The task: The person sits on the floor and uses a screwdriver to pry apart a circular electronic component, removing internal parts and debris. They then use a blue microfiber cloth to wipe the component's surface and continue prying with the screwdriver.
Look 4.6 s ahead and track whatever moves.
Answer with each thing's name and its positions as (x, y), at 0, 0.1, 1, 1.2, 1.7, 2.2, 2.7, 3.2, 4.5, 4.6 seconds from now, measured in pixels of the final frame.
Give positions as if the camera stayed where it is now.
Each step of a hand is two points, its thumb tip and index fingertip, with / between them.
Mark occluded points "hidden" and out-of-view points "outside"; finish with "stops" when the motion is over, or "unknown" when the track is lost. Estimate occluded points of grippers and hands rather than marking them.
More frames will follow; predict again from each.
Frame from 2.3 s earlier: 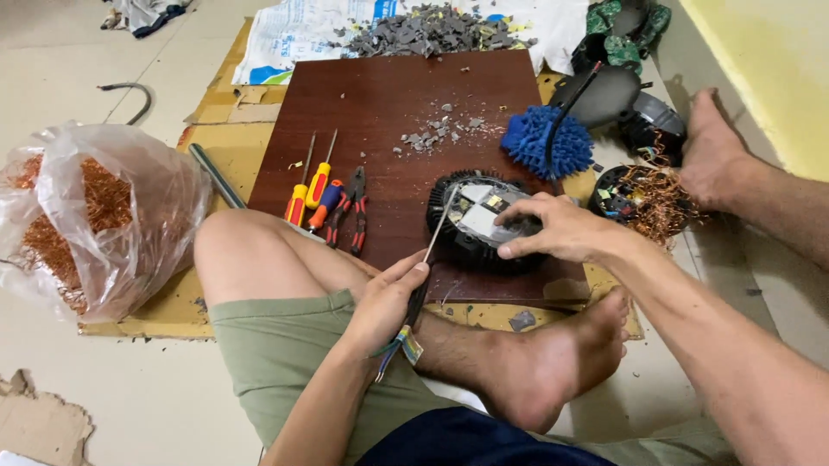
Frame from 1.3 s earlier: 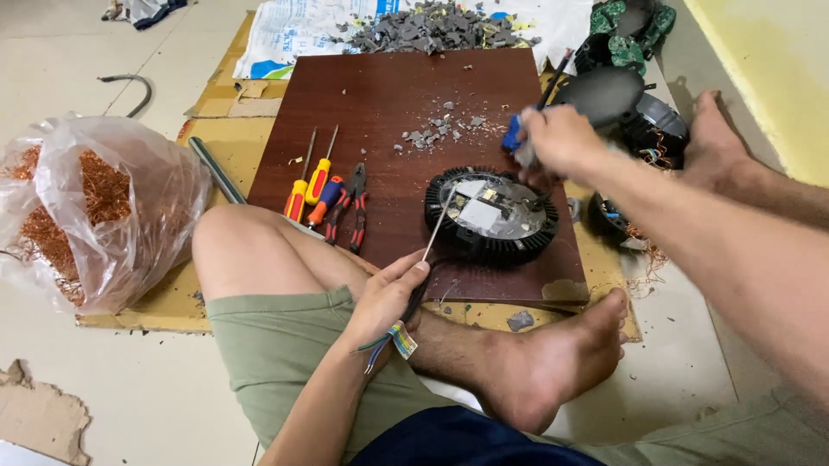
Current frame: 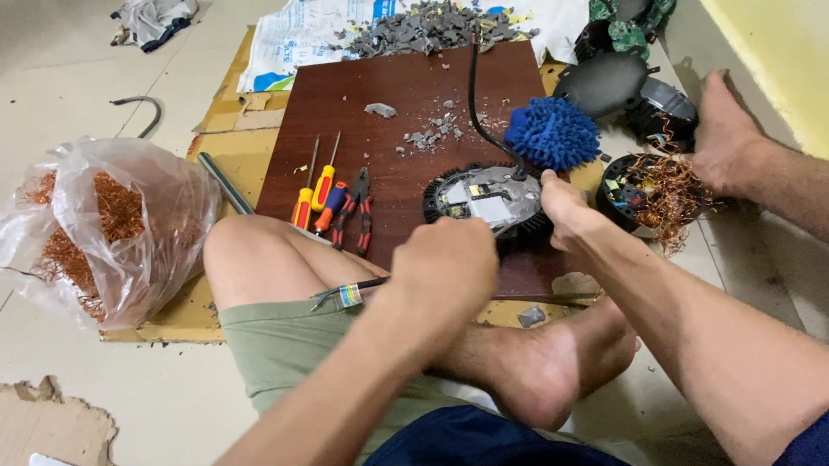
long dark-handled screwdriver: hidden hidden hidden hidden (510, 238) (491, 246) (505, 245) (498, 242) hidden hidden
left hand: (468, 255)/(473, 261) (483, 263)/(487, 271) (484, 271)/(490, 283) (493, 279)/(501, 284) (508, 258)/(520, 257) (475, 268)/(487, 251) (493, 267)/(495, 258) (494, 265)/(496, 245) (475, 265)/(479, 266) (478, 264)/(482, 268)
right hand: (543, 168)/(566, 194) (544, 169)/(565, 195) (553, 169)/(562, 189) (548, 173)/(560, 194) (549, 171)/(548, 192) (549, 165)/(544, 179) (552, 159)/(545, 175) (559, 172)/(558, 190) (539, 169)/(549, 172) (540, 170)/(550, 171)

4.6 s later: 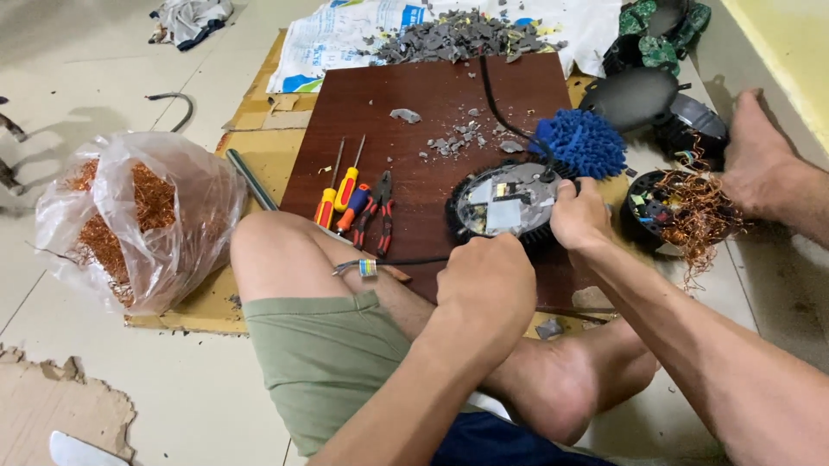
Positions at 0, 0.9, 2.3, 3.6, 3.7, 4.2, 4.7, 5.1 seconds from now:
round black finned electronic housing with cables: (508, 207) (506, 213) (491, 216) (492, 220) (489, 222) (490, 217) (531, 222) (533, 220)
left hand: (501, 271)/(504, 275) (476, 242)/(474, 244) (466, 303)/(481, 283) (484, 296)/(492, 274) (491, 282)/(497, 277) (490, 290)/(492, 268) (493, 261)/(510, 256) (487, 267)/(516, 265)
right hand: (564, 181)/(573, 182) (555, 194)/(561, 201) (539, 184)/(551, 179) (516, 166)/(532, 187) (523, 163)/(534, 182) (537, 162)/(536, 182) (580, 167)/(578, 185) (587, 168)/(591, 184)

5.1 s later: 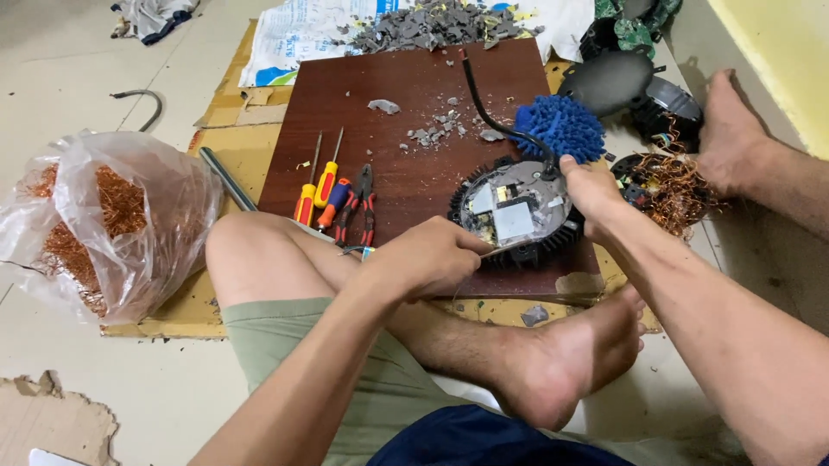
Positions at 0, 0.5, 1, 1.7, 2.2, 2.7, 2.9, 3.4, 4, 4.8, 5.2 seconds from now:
round black finned electronic housing with cables: (516, 210) (512, 213) (519, 213) (518, 213) (523, 212) (521, 212) (514, 214) (509, 226) (506, 229) (503, 214) (502, 213)
long dark-handled screwdriver: (495, 251) (516, 263) (524, 249) (492, 250) (481, 254) (485, 253) (504, 249) (518, 254) (522, 264) (530, 251) (495, 255)
small gray potting fragment: hidden hidden hidden (537, 191) (578, 122) (507, 149) stops
left hand: (470, 260)/(500, 256) (492, 274)/(514, 264) (503, 263)/(515, 255) (478, 269)/(491, 252) (467, 276)/(476, 258) (471, 273)/(483, 259) (498, 271)/(511, 253) (504, 286)/(513, 266) (503, 304)/(518, 295) (515, 274)/(520, 264) (484, 254)/(494, 250)
right hand: (567, 156)/(572, 172) (550, 155)/(554, 169) (563, 164)/(578, 186) (519, 209)/(534, 185) (559, 125)/(568, 123) (578, 164)/(596, 194) (560, 170)/(573, 190) (557, 177)/(568, 203) (553, 187)/(558, 200) (573, 204)/(581, 222) (559, 200)/(601, 184)

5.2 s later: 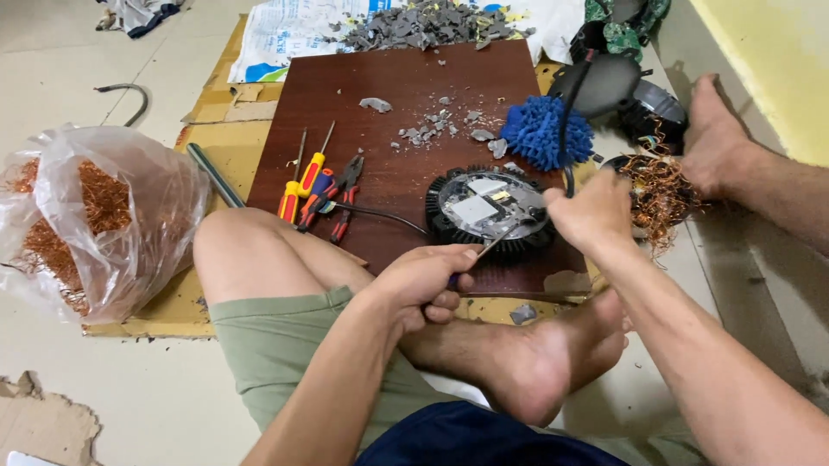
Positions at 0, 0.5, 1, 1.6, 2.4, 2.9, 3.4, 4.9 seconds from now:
long dark-handled screwdriver: (483, 252) (481, 244) (476, 256) (482, 260) (476, 252) (493, 255) (495, 242) (495, 265)
left hand: (473, 252)/(483, 248) (467, 252)/(473, 245) (462, 271)/(470, 266) (462, 287)/(474, 276) (450, 275)/(456, 268) (472, 295)/(479, 292) (480, 269)/(488, 261) (480, 296)/(486, 276)
right hand: (547, 199)/(588, 183) (519, 217)/(499, 211) (517, 231)/(518, 228) (510, 215)/(525, 219) (514, 195)/(533, 190) (520, 196)/(538, 186) (518, 198)/(539, 193) (526, 196)/(530, 200)

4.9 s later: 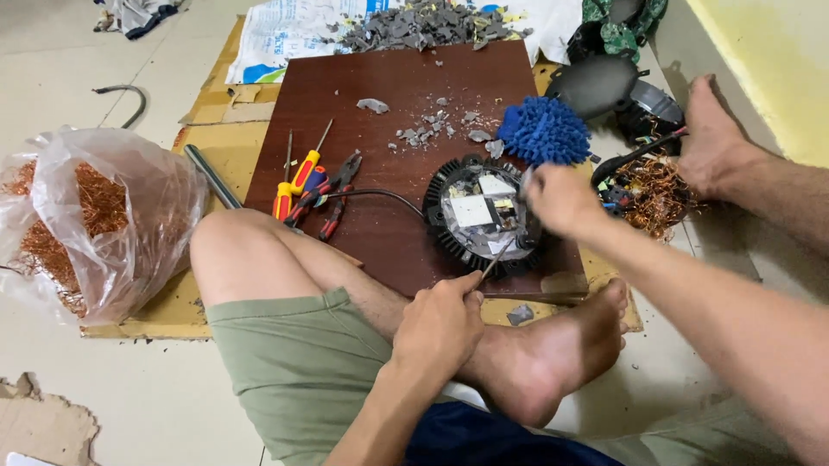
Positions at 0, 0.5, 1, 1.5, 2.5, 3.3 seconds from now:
long dark-handled screwdriver: (491, 265) (478, 262) (492, 273) (441, 240) (456, 237) (428, 251)
thin gray potting fragment: (526, 183) (521, 159) (521, 159) hidden hidden hidden
left hand: (476, 296)/(482, 276) (467, 283)/(474, 265) (464, 291)/(478, 288) (433, 275)/(436, 248) (448, 288)/(447, 244) (408, 283)/(422, 265)
right hand: (523, 196)/(527, 200) (533, 202)/(542, 197) (520, 193)/(542, 188) (517, 186)/(537, 188) (504, 146)/(514, 139) (502, 164)/(510, 161)

